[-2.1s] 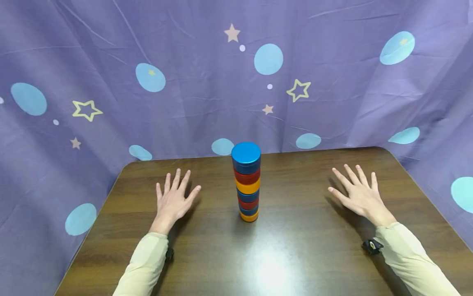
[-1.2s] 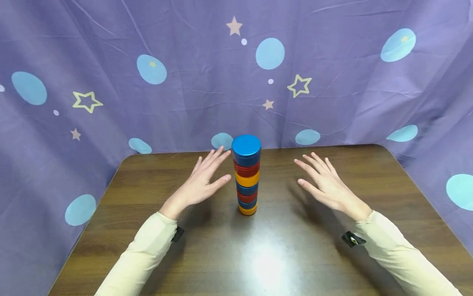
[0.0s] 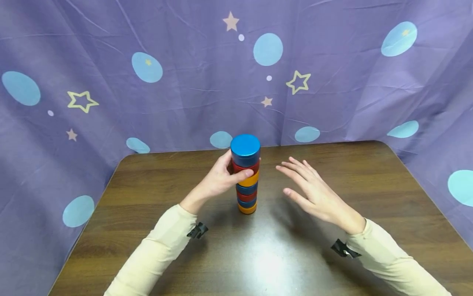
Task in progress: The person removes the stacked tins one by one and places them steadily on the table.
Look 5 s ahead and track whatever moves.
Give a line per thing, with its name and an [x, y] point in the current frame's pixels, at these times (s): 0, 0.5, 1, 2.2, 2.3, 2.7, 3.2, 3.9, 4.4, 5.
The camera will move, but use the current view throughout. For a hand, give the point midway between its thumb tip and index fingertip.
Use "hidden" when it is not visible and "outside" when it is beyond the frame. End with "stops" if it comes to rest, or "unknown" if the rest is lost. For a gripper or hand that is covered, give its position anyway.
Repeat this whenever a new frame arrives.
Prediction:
blue round tin: [245, 150] [245, 150] [245, 150] [259, 143] [261, 143] [271, 139] [279, 154] [285, 163] [286, 165] [281, 157]
right hand: [275, 179] [269, 161] [246, 137] [254, 141] [256, 140] [268, 137] [277, 152] [281, 160] [282, 163] [277, 154]

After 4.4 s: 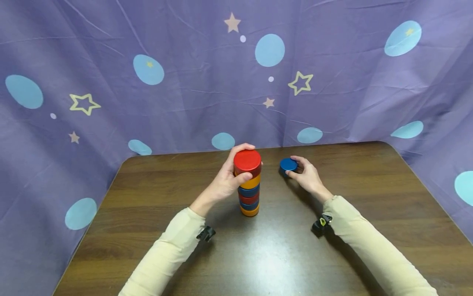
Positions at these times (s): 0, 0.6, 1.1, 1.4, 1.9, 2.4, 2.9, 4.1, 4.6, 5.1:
blue round tin: [288, 167] [283, 158] [280, 155] stops
red round tin: [248, 164] [248, 164] [248, 164] [248, 164] [248, 164] [248, 164] [248, 164] [257, 161] [269, 157] [282, 158]
left hand: [247, 160] [246, 160] [246, 160] [246, 160] [247, 160] [250, 162] [249, 167] [251, 171] stops
right hand: [284, 164] [279, 155] [276, 152] [278, 151] [286, 152] [280, 154] [265, 149] [255, 160] [268, 156] [281, 157]

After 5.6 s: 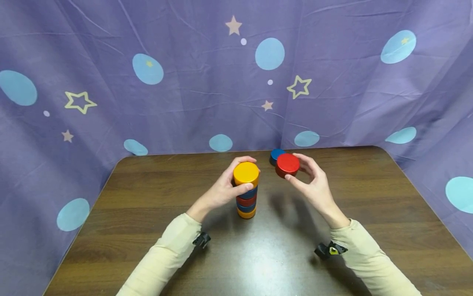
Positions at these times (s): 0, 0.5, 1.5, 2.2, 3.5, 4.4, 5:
red round tin: [287, 166] [293, 169] [298, 167] [300, 163] [295, 156] stops
right hand: [285, 165] [290, 169] [295, 167] [297, 163] [293, 156] [292, 156] [296, 155]

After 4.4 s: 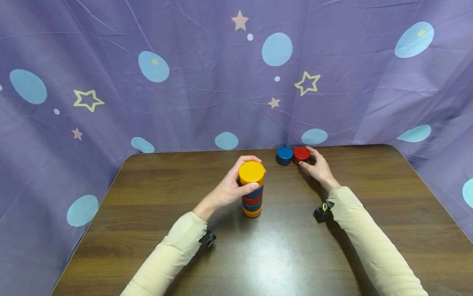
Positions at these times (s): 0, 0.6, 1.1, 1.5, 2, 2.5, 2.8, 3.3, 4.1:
yellow round tin: [252, 174] [252, 174] [252, 174] [252, 174] [252, 174] [252, 174] [252, 174] [253, 175] [265, 169]
left hand: [255, 172] [255, 174] [256, 176] [256, 181] [250, 182] stops
right hand: [299, 155] [303, 153] [308, 155] [304, 156] [288, 161] [264, 171] [257, 171] [250, 173] [262, 166]

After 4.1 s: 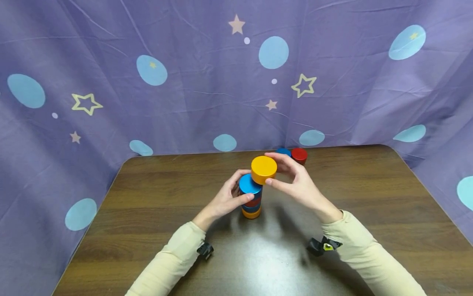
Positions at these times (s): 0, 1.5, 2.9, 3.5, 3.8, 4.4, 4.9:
yellow round tin: [263, 170] [296, 172] [313, 170] [319, 161] [317, 159] [315, 157] [314, 156]
right hand: [260, 167] [293, 170] [310, 169] [316, 160] [315, 158] [312, 156] [312, 155]

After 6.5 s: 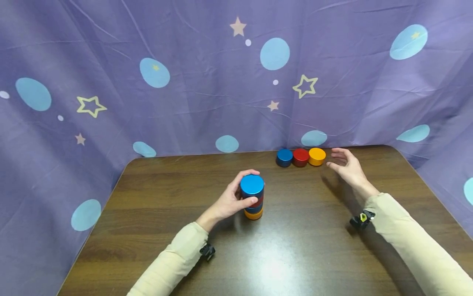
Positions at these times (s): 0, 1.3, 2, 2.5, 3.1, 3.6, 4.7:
blue round tin: [252, 187] [252, 187] [252, 187] [252, 187] [251, 187] [252, 187] [279, 181]
right hand: [325, 156] [295, 169] [279, 178] [261, 182] [250, 185] [250, 185] [278, 179]

